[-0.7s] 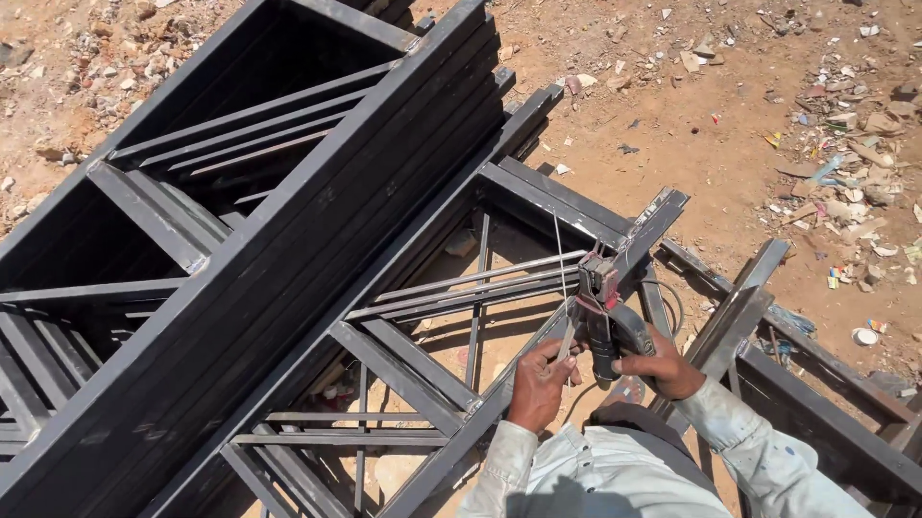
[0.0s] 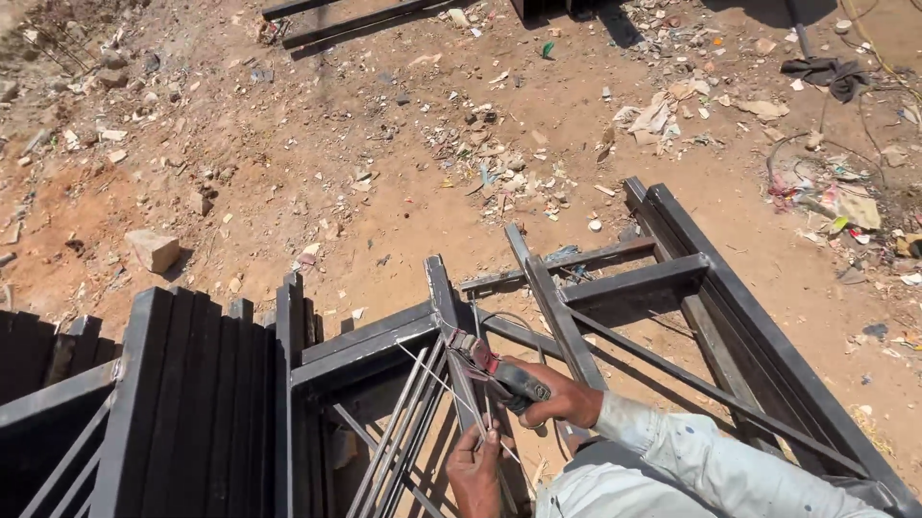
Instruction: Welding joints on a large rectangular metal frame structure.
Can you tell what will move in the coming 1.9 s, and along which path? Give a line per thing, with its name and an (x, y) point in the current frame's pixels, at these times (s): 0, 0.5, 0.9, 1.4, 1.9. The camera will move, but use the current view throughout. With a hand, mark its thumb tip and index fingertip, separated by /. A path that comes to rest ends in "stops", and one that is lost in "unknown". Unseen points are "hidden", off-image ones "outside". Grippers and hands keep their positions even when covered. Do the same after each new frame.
black and red electrode holder: (497, 374) (562, 331) (586, 289) (576, 295) (555, 301)
bunch of thin welding rods: (470, 403) (470, 397) (485, 361) (492, 352) (456, 376)
left hand: (495, 430)/(494, 421) (481, 420)/(484, 422) (486, 402)/(490, 395) (481, 396)/(483, 395) (428, 426)/(428, 405)
right hand: (529, 422)/(502, 363) (570, 386)/(538, 345) (590, 325)/(567, 292) (587, 330)/(575, 326) (578, 344)/(577, 324)

